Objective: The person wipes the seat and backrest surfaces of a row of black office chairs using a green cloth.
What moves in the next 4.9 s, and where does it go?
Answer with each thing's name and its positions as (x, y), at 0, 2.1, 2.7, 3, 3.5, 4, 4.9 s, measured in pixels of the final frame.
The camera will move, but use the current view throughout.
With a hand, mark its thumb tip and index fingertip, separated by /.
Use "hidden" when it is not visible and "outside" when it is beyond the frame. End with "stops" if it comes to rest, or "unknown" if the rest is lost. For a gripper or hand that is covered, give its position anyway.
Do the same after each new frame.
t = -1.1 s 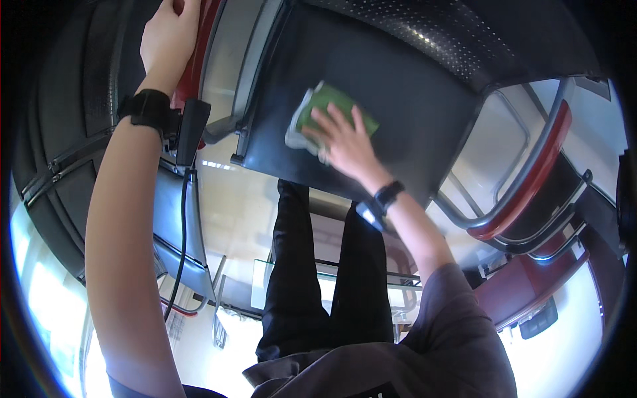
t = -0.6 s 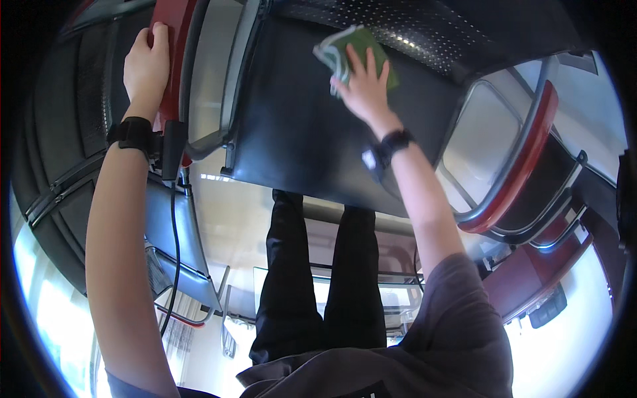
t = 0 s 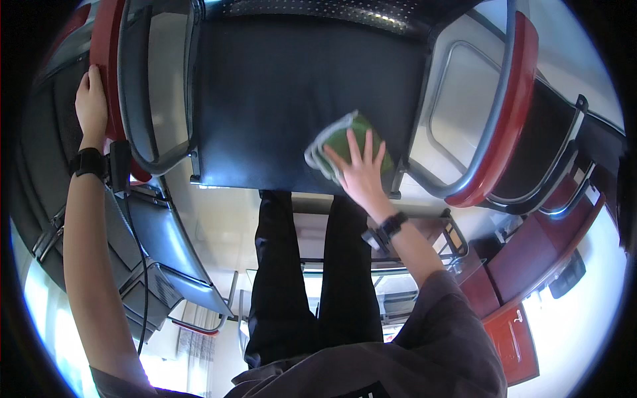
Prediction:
green cloth: (347, 149) (274, 155) (336, 193) (325, 286) (338, 308) (300, 330) (306, 313)
left hand: (93, 63)/(94, 66) (103, 53)/(97, 40) (209, 203)/(208, 186) (296, 297)/(318, 257) (319, 321)/(337, 298) (270, 339)/(289, 323) (303, 337)/(306, 316)
right hand: (338, 168)/(326, 145) (265, 178)/(253, 165) (338, 197)/(327, 180) (370, 295)/(344, 299) (395, 304)/(364, 314) (340, 334)/(326, 329) (339, 303)/(337, 289)

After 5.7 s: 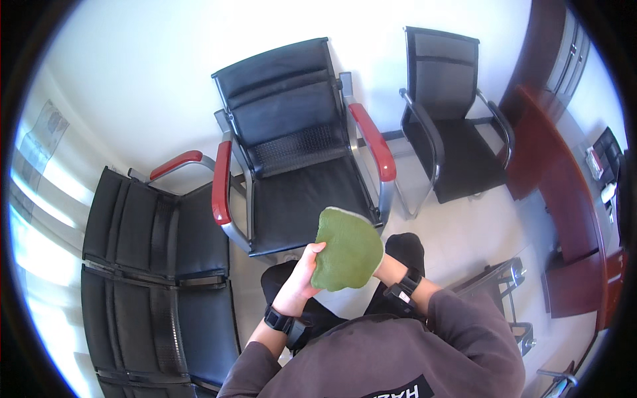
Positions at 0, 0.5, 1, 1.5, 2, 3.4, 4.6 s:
green cloth: (347, 250) (401, 217) (383, 162) (364, 111) (370, 123) (387, 161) (392, 231)
left hand: (320, 240)/(341, 239) (322, 220)/(318, 217) (307, 219)/(298, 207) (308, 219)/(299, 207) (307, 216)/(298, 204) (305, 214)/(297, 203) (297, 216)/(291, 204)
right hand: (358, 244)/(342, 244) (410, 206)/(397, 199) (383, 165)/(391, 147) (359, 113)/(366, 98) (366, 125)/(370, 107) (383, 168)/(389, 147) (383, 235)/(381, 231)

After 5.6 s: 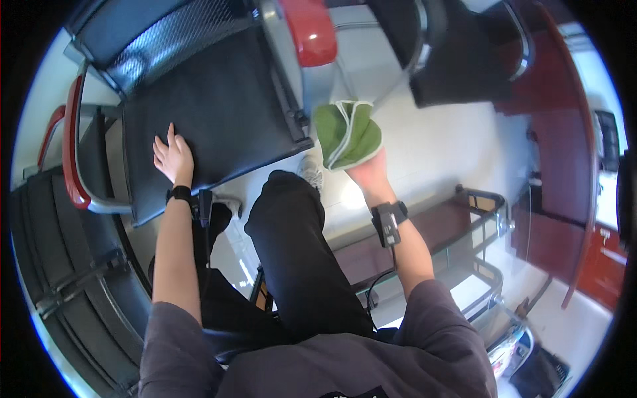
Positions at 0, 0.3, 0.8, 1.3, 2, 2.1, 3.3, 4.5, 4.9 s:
green cloth: (346, 135) (435, 193) (251, 253) (199, 259) (119, 296) (119, 296) (82, 154) (82, 139) (85, 181)
left hand: (177, 134)/(169, 122) (187, 139)/(177, 127) (175, 226)/(199, 200) (157, 276)/(173, 243) (106, 303)/(111, 282) (107, 305)/(110, 284) (95, 145)/(77, 126) (87, 121)/(74, 117) (89, 165)/(72, 160)
right hand: (370, 125)/(355, 110) (457, 184)/(444, 150) (268, 225)/(225, 223) (219, 239)/(199, 251) (300, 114)/(294, 112) (313, 96)/(309, 95) (307, 14)/outside (311, 8)/outside (309, 6)/outside

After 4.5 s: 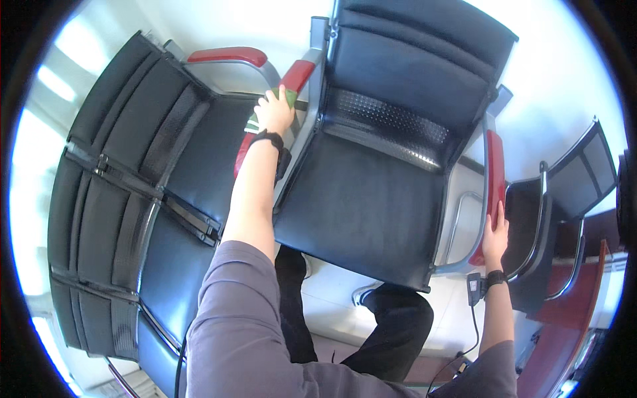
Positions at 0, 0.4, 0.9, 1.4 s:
green cloth: (271, 108) (251, 149) (258, 184) (268, 213)
left hand: (289, 103)/(281, 83) (268, 144)/(259, 120) (247, 165)/(231, 163) (251, 192)/(266, 192)
right hand: (489, 216)/(502, 199) (488, 211)/(501, 196) (494, 212)/(505, 197) (507, 214)/(513, 201)

